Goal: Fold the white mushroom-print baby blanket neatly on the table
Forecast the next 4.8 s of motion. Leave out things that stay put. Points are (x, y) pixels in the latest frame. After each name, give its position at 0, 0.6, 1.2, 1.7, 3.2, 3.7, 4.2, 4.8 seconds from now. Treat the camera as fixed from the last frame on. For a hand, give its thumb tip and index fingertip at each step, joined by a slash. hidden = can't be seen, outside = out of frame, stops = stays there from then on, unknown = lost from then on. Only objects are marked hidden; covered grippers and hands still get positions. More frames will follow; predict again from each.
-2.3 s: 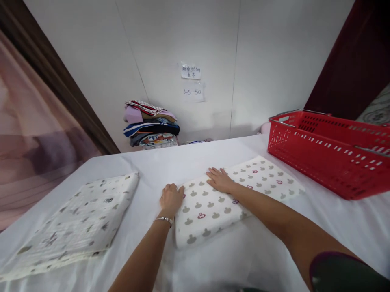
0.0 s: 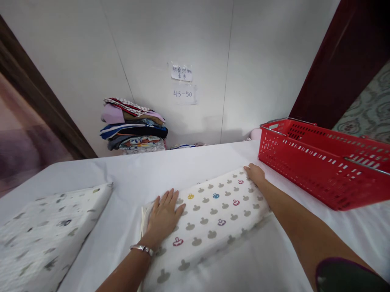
left hand: (181, 206)/(178, 193) (182, 206)/(179, 193) (182, 205)/(178, 192) (207, 257)/(221, 234) (179, 216)/(170, 201) stops
right hand: (245, 167)/(248, 169) (247, 168)/(250, 170) (257, 175)/(260, 179) (268, 185)/(272, 188) (242, 179)/(244, 171) (243, 178)/(245, 170) (248, 169)/(249, 168) (248, 169)/(250, 170)

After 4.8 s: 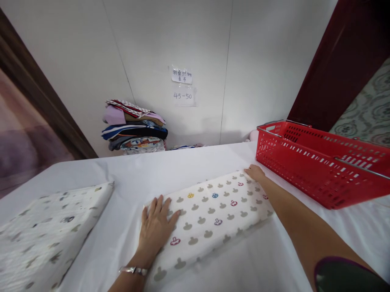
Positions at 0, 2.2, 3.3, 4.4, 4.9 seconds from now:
left hand: (176, 213)/(169, 200) (180, 262)/(175, 244) (159, 207)/(152, 209) (141, 220)/(133, 206) (153, 235)/(149, 218)
right hand: (245, 170)/(248, 171) (261, 193)/(259, 186) (216, 211)/(214, 197) (224, 186)/(222, 179) (232, 178)/(234, 181)

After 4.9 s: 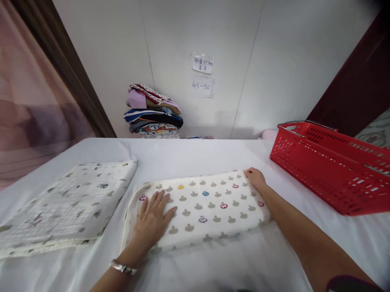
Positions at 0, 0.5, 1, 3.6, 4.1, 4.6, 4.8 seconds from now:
white mushroom-print baby blanket: (198, 208) (198, 208) (198, 208) (233, 224) (254, 206) (248, 198) (246, 197)
left hand: (172, 209)/(168, 195) (174, 202)/(169, 192) (169, 197)/(161, 184) (194, 166)/(196, 173) (262, 187)/(258, 184) (255, 216)/(249, 201) (256, 218)/(249, 203)
right hand: (245, 171)/(245, 174) (227, 182)/(226, 173) (215, 190)/(213, 179) (210, 183)/(206, 176) unknown

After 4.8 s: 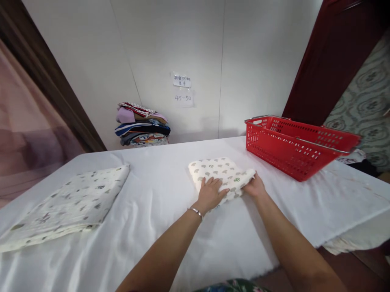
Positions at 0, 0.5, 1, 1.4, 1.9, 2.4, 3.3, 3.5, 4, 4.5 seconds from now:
white mushroom-print baby blanket: (221, 178) (220, 178) (209, 182) (200, 192) (204, 194) (187, 187) (185, 191) stops
left hand: (228, 190)/(224, 182) (214, 202)/(218, 188) (180, 192)/(188, 183) (198, 195)/(196, 185) (189, 192)/(186, 184) (164, 175)/(161, 165) (188, 197)/(185, 186) (182, 179)/(179, 173) (177, 176)/(170, 170) (187, 191)/(184, 188)
right hand: (249, 167)/(239, 168) (247, 180)/(246, 172) (231, 202)/(231, 186) (211, 175)/(208, 169) (212, 178)/(212, 170) (205, 187)/(210, 182) (187, 174)/(192, 166) (187, 175)/(192, 167) (186, 174)/(190, 167) (211, 179)/(212, 174)

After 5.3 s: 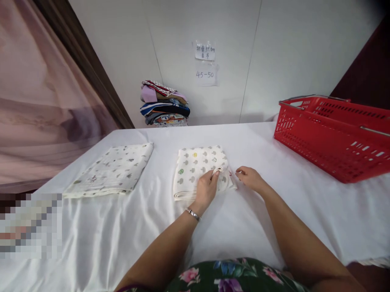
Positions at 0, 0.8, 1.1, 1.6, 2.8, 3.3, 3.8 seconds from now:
left hand: (218, 172)/(218, 181) (219, 175)/(222, 172) (217, 175)/(219, 169) (222, 183)/(223, 178) (186, 192)/(197, 184) (182, 196)/(187, 185) (180, 200)/(185, 195)
right hand: (236, 175)/(235, 175) (223, 182)/(233, 186) (225, 180)/(232, 184) (228, 182)/(232, 184) (228, 179)/(224, 173) (222, 192)/(218, 187) unknown

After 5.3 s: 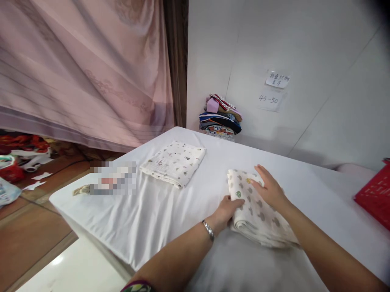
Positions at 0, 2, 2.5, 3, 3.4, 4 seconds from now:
white mushroom-print baby blanket: (259, 209) (256, 209) (238, 198) (248, 207) (250, 215) (266, 150)
left hand: (245, 201)/(238, 198) (242, 210)/(235, 202) (217, 189)/(215, 183) (219, 187)/(215, 180) (221, 189)/(218, 187) (231, 158)/(239, 149)

